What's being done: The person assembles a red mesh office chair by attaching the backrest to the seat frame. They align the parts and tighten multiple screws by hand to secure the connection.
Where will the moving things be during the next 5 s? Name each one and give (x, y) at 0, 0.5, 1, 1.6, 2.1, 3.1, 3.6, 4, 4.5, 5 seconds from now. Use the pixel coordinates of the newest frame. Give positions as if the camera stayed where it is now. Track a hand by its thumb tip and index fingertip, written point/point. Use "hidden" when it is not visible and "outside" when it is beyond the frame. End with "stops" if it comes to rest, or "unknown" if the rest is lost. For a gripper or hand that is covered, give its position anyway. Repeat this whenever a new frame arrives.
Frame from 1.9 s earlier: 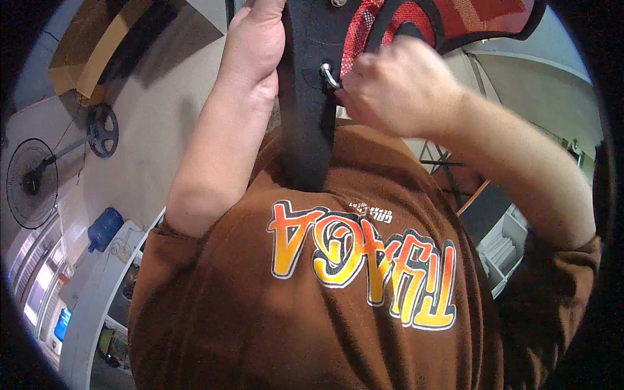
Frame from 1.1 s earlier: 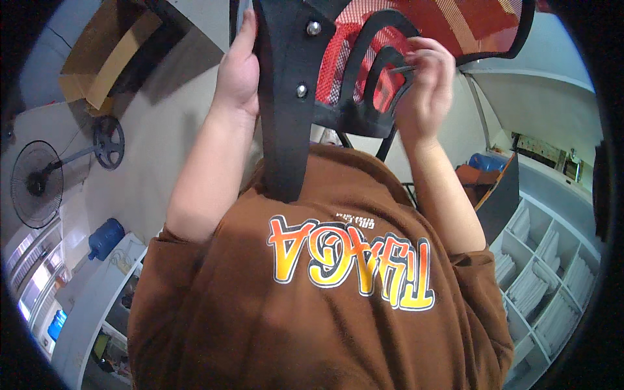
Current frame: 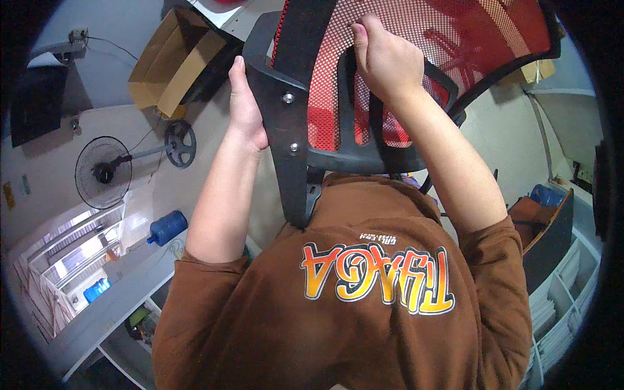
red mesh chair backrest with black armrests: (400, 68) (396, 69) (387, 54) (381, 64) (394, 80) (386, 71) (396, 72) (384, 70) (376, 93) (387, 82)
metal hex key: (355, 24) hidden hidden hidden (290, 89) hidden hidden hidden (293, 68) (310, 71)
left hand: (235, 53)/(292, 55) (240, 54)/(295, 53) (261, 73)/(303, 62) (273, 77)/(294, 72) (271, 58)/(291, 53) (266, 30)/(286, 32) (285, 27)/(305, 31) (272, 28)/(296, 28) (275, 30)/(301, 33) (293, 43)/(314, 42)
right hand: (353, 27)/(364, 31) (349, 26)/(361, 29) outside outside (302, 81)/(289, 76) (293, 50)/(274, 56) (299, 41)/(288, 43) (308, 42)/(294, 36) (302, 73)/(317, 55) (330, 56)/(305, 56)

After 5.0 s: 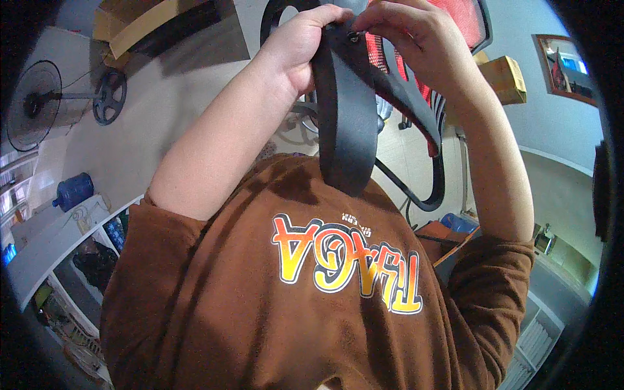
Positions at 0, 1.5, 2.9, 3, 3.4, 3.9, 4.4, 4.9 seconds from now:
red mesh chair backrest with black armrests: (395, 73) (408, 100) (435, 69) (434, 71) (436, 69) (445, 56) (413, 66) (416, 70)
metal hex key: (359, 34) (379, 67) (382, 85) (383, 87) (412, 81) (393, 34) (386, 38) (387, 36)
silver bolt: (328, 22) (328, 22) (328, 22) (328, 22) (328, 22) (328, 22) (377, 37) (381, 39)
left hand: (337, 11)/(351, 19) (354, 32)/(365, 41) (373, 47)/(379, 52) (371, 49)/(379, 52) (363, 37)/(376, 47) (360, 28)/(370, 41) (363, 32)/(370, 44) (363, 31)/(373, 39)
right hand: (382, 33)/(365, 22) (408, 65)/(387, 63) (384, 96)/(398, 98) (387, 98)/(397, 95) (412, 92)/(410, 91) (402, 42)/(397, 30) (400, 42)/(392, 34) (404, 30)/(395, 25)

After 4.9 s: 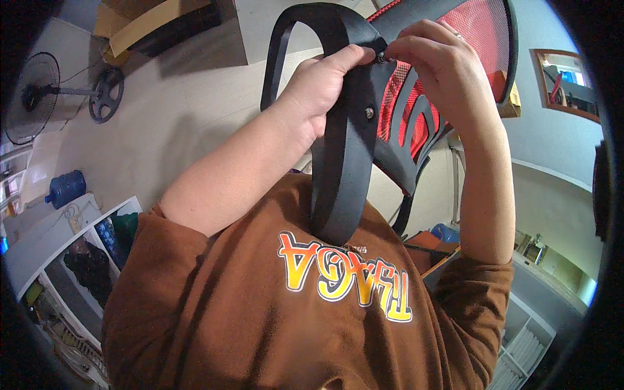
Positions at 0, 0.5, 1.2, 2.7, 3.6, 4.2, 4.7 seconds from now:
red mesh chair backrest with black armrests: (414, 93) (418, 90) (434, 71) (441, 92) (440, 82) (443, 68) (450, 63)
metal hex key: (387, 58) (395, 54) (376, 91) (391, 65) (377, 94) (388, 75) (392, 58)
left hand: (363, 50)/(372, 57) (362, 50)/(373, 59) (355, 36)/(371, 62) (352, 37)/(378, 57) (348, 39)/(375, 59) (349, 31)/(368, 50) (353, 26)/(371, 48)
right hand: (406, 52)/(396, 46) (404, 53)/(407, 41) (377, 92)/(382, 82) (394, 26)/(399, 30) (358, 105)/(382, 78) (391, 56)/(394, 51) (386, 59)/(393, 51)

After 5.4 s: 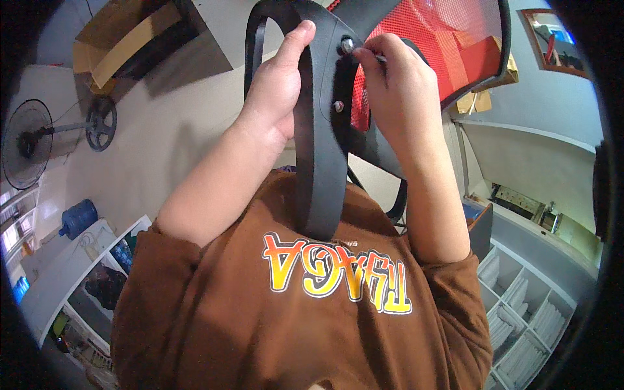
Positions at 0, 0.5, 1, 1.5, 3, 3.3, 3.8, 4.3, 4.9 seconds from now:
red mesh chair backrest with black armrests: (424, 49) (429, 59) (416, 70) (405, 72) (404, 102) (409, 102) (399, 90) (400, 92) (393, 102)
left hand: (307, 26)/(333, 42) (302, 31)/(328, 45) (292, 40)/(313, 57) (300, 56)/(299, 61) (293, 25)/(312, 39) (296, 28)/(312, 42) (296, 42)/(310, 62) (293, 52)/(310, 70) (278, 46)/(301, 56)
right hand: (357, 51)/(372, 47) (355, 50)/(364, 43) (353, 74)/(346, 62) (332, 79)/(327, 84) (342, 47)/(336, 69) (335, 47)/(332, 69) (321, 130)/(344, 126) (330, 222)/(352, 152) (328, 208)/(352, 145)

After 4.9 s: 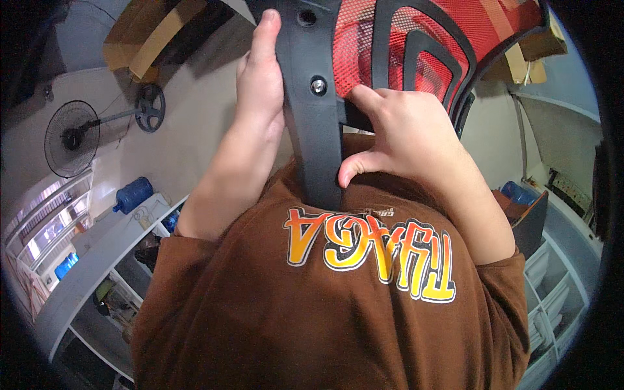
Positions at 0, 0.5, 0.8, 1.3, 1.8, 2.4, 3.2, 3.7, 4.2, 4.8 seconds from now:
red mesh chair backrest with black armrests: (409, 54) (420, 40) (433, 27) (462, 27) (472, 36) (473, 46) (455, 62) (459, 60) (461, 56) (473, 59)
left hand: (265, 14)/(303, 19) (285, 22)/outside (270, 46)/outside (292, 10)/(394, 3) (328, 3)/outside outside outside outside outside outside
right hand: (341, 177)/(370, 107) (347, 174)/(374, 100) (349, 172)/(378, 102) (357, 184)/(377, 109) (380, 117)/(395, 93) (370, 118)/(387, 94) (383, 113)/(403, 87) (388, 113)/(407, 89) (402, 56)/(405, 75) (413, 4)/(397, 33)

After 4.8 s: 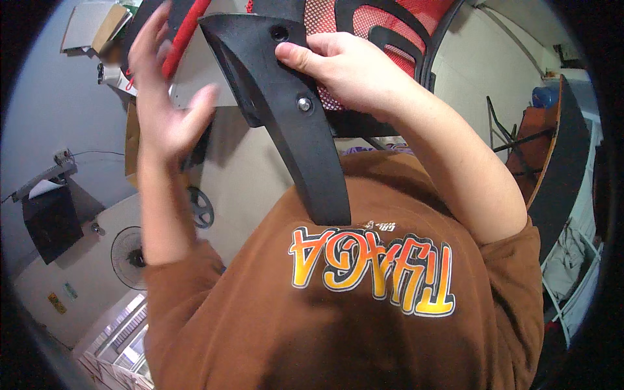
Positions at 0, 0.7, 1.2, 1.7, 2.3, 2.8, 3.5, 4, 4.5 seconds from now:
red mesh chair backrest with black armrests: (371, 34) (360, 30) (339, 25) (294, 3) outside (574, 231) (582, 220) (582, 238) (583, 249)
left hand: (218, 74)/(183, 21) (261, 63)/(268, 56) (226, 84)/(245, 72) (178, 91)/(198, 81) (214, 110)/(248, 61) (553, 169)/(547, 166) (581, 195)/(572, 191) (581, 227)/(574, 224) (577, 222)/(570, 218)
right hand: (273, 51)/(301, 70) (349, 98)/(325, 78) (382, 59)/(360, 74) (407, 74)/(402, 88) (493, 138)/(469, 128) (553, 297)/(554, 287) (575, 265)/(567, 262) (575, 266)/(569, 267) (580, 279)/(573, 283)

